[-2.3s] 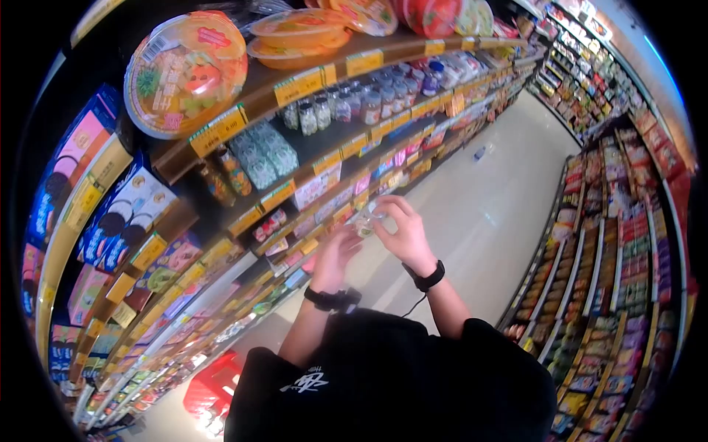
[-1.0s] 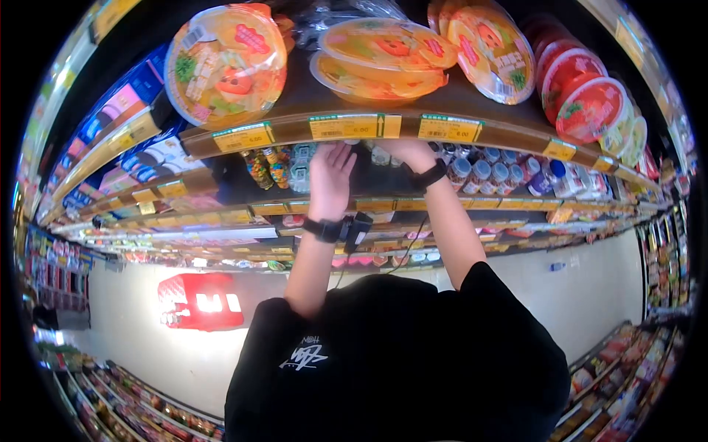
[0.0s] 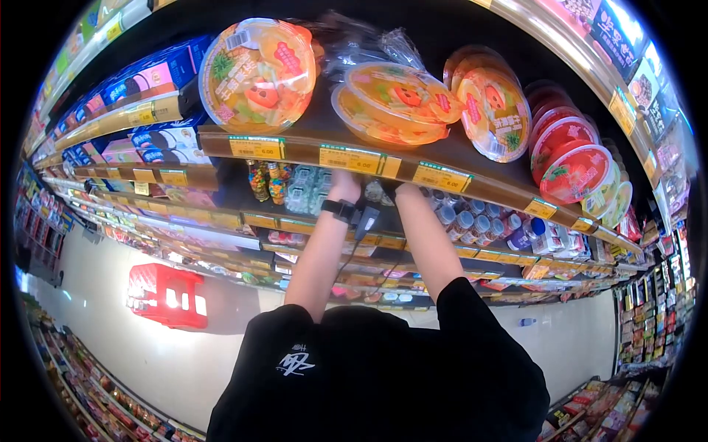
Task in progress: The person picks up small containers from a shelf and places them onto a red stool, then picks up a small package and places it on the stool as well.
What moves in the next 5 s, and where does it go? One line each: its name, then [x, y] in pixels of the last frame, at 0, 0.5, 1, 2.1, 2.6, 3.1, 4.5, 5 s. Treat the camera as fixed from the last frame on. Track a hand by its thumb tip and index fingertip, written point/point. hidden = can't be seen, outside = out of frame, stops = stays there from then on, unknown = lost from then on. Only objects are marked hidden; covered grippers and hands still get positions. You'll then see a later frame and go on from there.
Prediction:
left hand: [336, 145]/[352, 141] [339, 148]/[352, 145] [332, 176]/[345, 182] [245, 304]/[242, 319] [174, 316]/[176, 330] [120, 330]/[123, 340] [136, 304]/[141, 305] [134, 300]/[144, 301]
right hand: [370, 140]/[377, 130] [373, 145]/[381, 134] [366, 165]/[369, 160] [363, 310]/[369, 320] [265, 302]/[274, 311] [150, 290]/[157, 295] [129, 285]/[128, 281] [134, 290]/[130, 287]

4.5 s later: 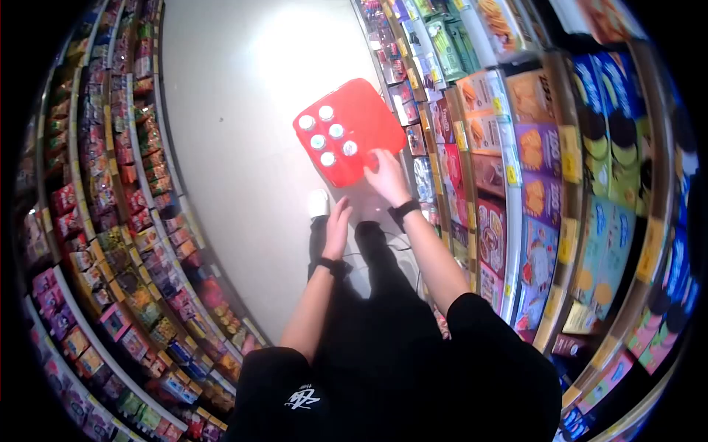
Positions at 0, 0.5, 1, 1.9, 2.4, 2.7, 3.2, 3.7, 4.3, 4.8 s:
small clear candy jar with silver lid: [350, 148] [350, 149] [365, 187] [467, 404] [442, 437] outside outside [521, 433] [527, 421] [534, 412]
left hand: [347, 206]/[345, 196] [340, 169]/[342, 166] [312, 170]/[342, 165] [462, 397]/[472, 384] [450, 436]/[448, 427] [455, 438]/[451, 434] [492, 438]/[495, 432] [511, 436]/[520, 428] [514, 435]/[524, 419] [522, 428]/[529, 413]
right hand: [367, 165]/[371, 152] [354, 153]/[352, 138] [376, 184]/[393, 177] [458, 432]/[484, 429] outside outside outside [518, 439]/[524, 440] [527, 423]/[534, 421] [535, 419]/[538, 417]

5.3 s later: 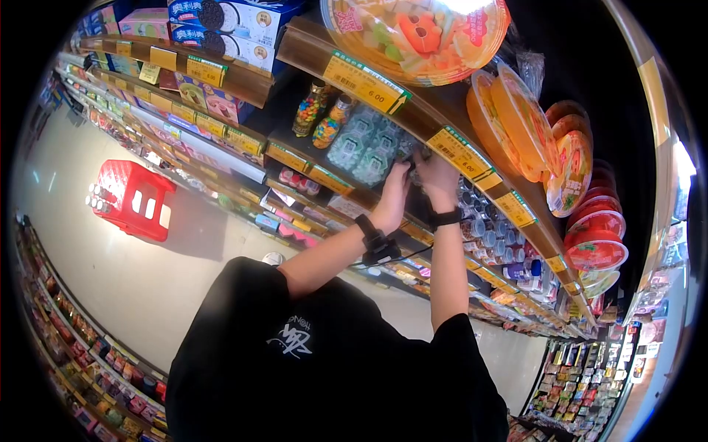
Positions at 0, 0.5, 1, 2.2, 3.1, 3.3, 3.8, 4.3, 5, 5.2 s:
left hand: [405, 160]/[411, 154] [403, 181]/[414, 178] [378, 202]/[376, 220] [91, 281]/[96, 288] [60, 264]/[64, 265] [53, 268]/[56, 267] [63, 257]/[66, 256] [94, 223]/[102, 218] [101, 217]/[109, 215] [106, 216]/[109, 216]
right hand: [413, 146]/[426, 143] [429, 171]/[443, 162] [412, 226]/[418, 218] [169, 248]/[167, 245] [74, 206]/[72, 203] [73, 194]/[71, 193] [85, 173]/[85, 172] [88, 199]/[88, 194] [99, 215]/[100, 206] [101, 211]/[104, 202]

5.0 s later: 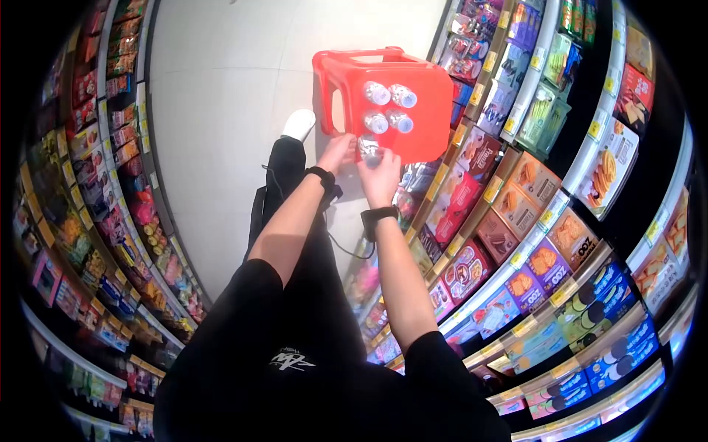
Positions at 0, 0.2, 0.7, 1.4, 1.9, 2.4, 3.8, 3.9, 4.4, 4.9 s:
small clear candy jar with silver lid: [371, 151] [376, 176] [387, 296] [360, 399] [356, 403] [388, 411] [423, 398] stops
left hand: [353, 131]/[359, 137] [360, 151]/[362, 160] [392, 287]/[386, 290] [374, 399]/[370, 395] [368, 403]/[364, 400] [395, 408]/[392, 404] [410, 408]/[415, 404] [408, 408]/[415, 404] [397, 401]/[396, 400] [399, 399]/[395, 400]
right hand: [362, 158]/[379, 149] [374, 181]/[389, 176] [394, 309]/[403, 306] [356, 411]/[359, 414] [354, 413]/[355, 416] [388, 420]/[390, 423] [419, 406]/[423, 407] [418, 406]/[423, 407] [391, 415]/[394, 415] [380, 407]/[384, 406]

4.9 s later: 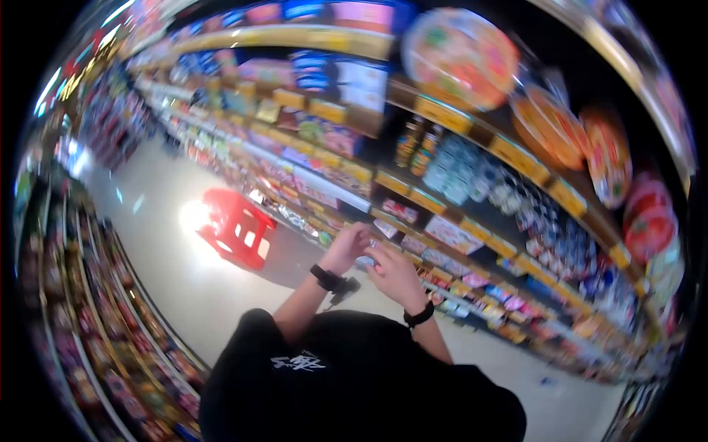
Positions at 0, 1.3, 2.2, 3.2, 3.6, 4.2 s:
small clear candy jar with silver lid: hidden [203, 212] [203, 212] [188, 209] [196, 208] [249, 260]
left hand: [364, 223]/[362, 231] [153, 245]/[154, 251] [162, 246]/[163, 249] [171, 202]/[176, 209] [181, 201]/[188, 201] [232, 258]/[236, 257]
right hand: [370, 264]/[370, 255] [210, 207]/[210, 202] [191, 207]/[190, 200] [169, 201]/[166, 196] [171, 200]/[172, 186] [225, 263]/[229, 255]

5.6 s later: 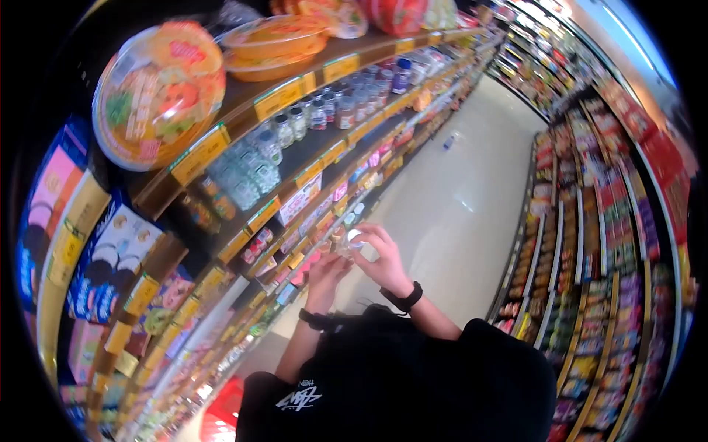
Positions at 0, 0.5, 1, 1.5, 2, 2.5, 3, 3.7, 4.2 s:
small clear candy jar with silver lid: [348, 243] [313, 157] [287, 156] [287, 152] [296, 157] hidden hidden hidden hidden
left hand: [339, 256]/[340, 252] [309, 181]/[304, 173] [299, 182]/[286, 174] [307, 243]/[305, 237] [271, 318]/[272, 310] outside outside outside outside
right hand: [357, 248]/[357, 237] [328, 159]/[327, 147] [292, 152]/[286, 143] [294, 158]/[286, 142] [330, 233]/[326, 225] [271, 355]/[264, 351] [234, 422]/[230, 420] outside outside

